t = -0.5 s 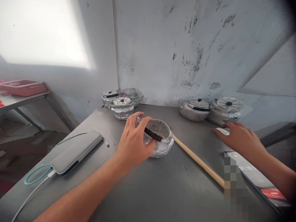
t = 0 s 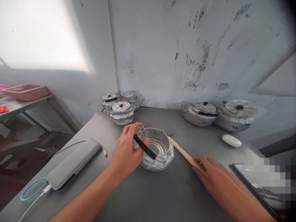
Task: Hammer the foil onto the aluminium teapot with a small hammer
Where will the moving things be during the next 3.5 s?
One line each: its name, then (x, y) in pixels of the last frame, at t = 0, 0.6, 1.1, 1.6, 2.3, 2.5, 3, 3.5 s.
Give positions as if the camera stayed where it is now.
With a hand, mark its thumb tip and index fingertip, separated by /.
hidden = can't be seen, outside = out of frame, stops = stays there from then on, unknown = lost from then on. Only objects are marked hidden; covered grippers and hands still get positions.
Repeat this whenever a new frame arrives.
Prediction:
foil-covered aluminium teapot: (155, 149) (160, 154) (163, 158) (160, 160) (158, 167) stops
small wooden-handled hammer: (191, 160) (193, 149) (194, 151) (193, 157) (198, 156) (200, 157) (207, 170) (207, 170)
small white oval case: (231, 141) (231, 141) (231, 141) (231, 141) (231, 141) (231, 141) (266, 167) outside
left hand: (145, 139)/(143, 126) (147, 146)/(150, 128) (147, 138)/(151, 133) (148, 143)/(148, 134) (145, 154)/(154, 143) (145, 154)/(154, 144) (144, 153)/(153, 145) (145, 154)/(153, 147)
right hand: (196, 167)/(196, 168) (191, 155)/(187, 164) (198, 164)/(195, 164) (197, 165)/(191, 160) (201, 160)/(196, 156) (200, 161)/(196, 157) unknown

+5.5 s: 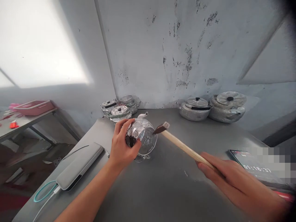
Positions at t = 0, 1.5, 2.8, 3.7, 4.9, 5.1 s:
foil-covered aluminium teapot: (142, 138) (152, 138) (148, 145) (150, 136) (161, 150) (162, 149)
small wooden-handled hammer: (194, 155) (176, 169) (178, 168) (173, 162) (215, 162) (218, 163)
left hand: (138, 138)/(137, 122) (157, 138)/(153, 119) (163, 147)/(160, 124) (159, 139)/(157, 118) (160, 124)/(164, 129) (160, 124)/(163, 131)
right hand: (196, 168)/(206, 177) (179, 175)/(175, 178) (178, 171)/(176, 178) (173, 163)/(177, 176) (192, 160)/(189, 159) (198, 156)/(192, 148)

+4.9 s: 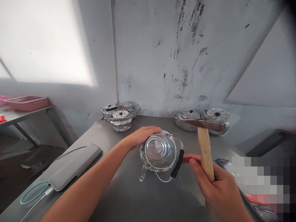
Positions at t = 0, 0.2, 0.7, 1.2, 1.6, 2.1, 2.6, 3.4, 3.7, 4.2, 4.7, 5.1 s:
foil-covered aluminium teapot: (160, 152) (161, 153) (162, 151) (163, 148) (146, 138) (153, 145) (158, 146) (158, 146) (158, 146) (157, 147) (158, 146) (161, 147)
small wooden-handled hammer: (207, 164) (209, 165) (203, 171) (205, 168) (185, 166) (175, 169) (175, 174) (172, 176) (172, 176) (172, 175) (171, 176) (173, 175)
left hand: (161, 129)/(163, 134) (161, 129)/(162, 136) (166, 129)/(160, 126) (163, 156)/(168, 129) (157, 133)/(154, 124) (167, 145)/(165, 131) (171, 154)/(172, 133) (172, 155)/(173, 135) (172, 155)/(173, 136) (172, 155)/(172, 136) (172, 156)/(173, 136) (174, 158)/(175, 137)
right hand: (187, 162)/(185, 162) (193, 157)/(187, 152) (189, 163)/(176, 153) (196, 159)/(182, 155) (187, 173)/(184, 176) (177, 176)/(169, 161) (174, 174)/(167, 158) (170, 174)/(161, 160) (169, 173)/(162, 160) (165, 169)/(159, 162) (167, 170)/(169, 186) (168, 172)/(167, 187)

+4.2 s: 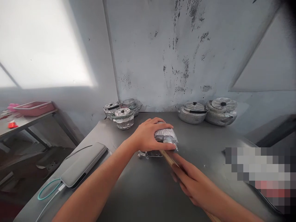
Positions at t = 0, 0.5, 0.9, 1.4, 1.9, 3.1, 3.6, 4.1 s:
left hand: (176, 148)/(175, 129) (176, 149)/(176, 129) (178, 151)/(178, 130) (177, 151)/(177, 130) (177, 151)/(177, 130) (177, 151)/(177, 130) (177, 150)/(176, 130) (180, 152)/(179, 131)
right hand: (169, 162)/(163, 156) (172, 164)/(175, 179) (173, 165)/(173, 179) (173, 163)/(174, 179) (174, 164)/(171, 177) (174, 164)/(174, 179) (174, 164)/(171, 178) unknown

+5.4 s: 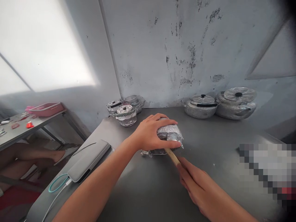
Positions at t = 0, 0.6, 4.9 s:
foil-covered aluminium teapot: (164, 138) (163, 137) (154, 141)
small wooden-handled hammer: (181, 167) (180, 166) (218, 152)
left hand: (181, 146)/(179, 125) (178, 143)/(177, 124) (144, 116)/(145, 120)
right hand: (176, 163)/(169, 168) (177, 162)/(181, 179) (200, 154)/(208, 172)

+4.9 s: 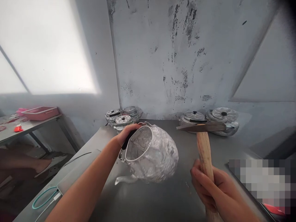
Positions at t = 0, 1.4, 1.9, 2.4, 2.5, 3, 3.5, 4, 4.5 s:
foil-covered aluminium teapot: (151, 153) (152, 159) (154, 154) (155, 149) (151, 140) (143, 143) (155, 148) stops
small wooden-handled hammer: (206, 166) (202, 167) (200, 168) (200, 166) (200, 164) (178, 171) (177, 177) (173, 180) (173, 180)
right hand: (192, 167)/(199, 185) (186, 167)/(189, 180) (187, 166)/(179, 158) (190, 160)/(180, 160) (192, 159)/(181, 161) (177, 173)/(184, 190) (176, 176)/(169, 173) (170, 179)/(164, 162) (170, 178)/(164, 162)

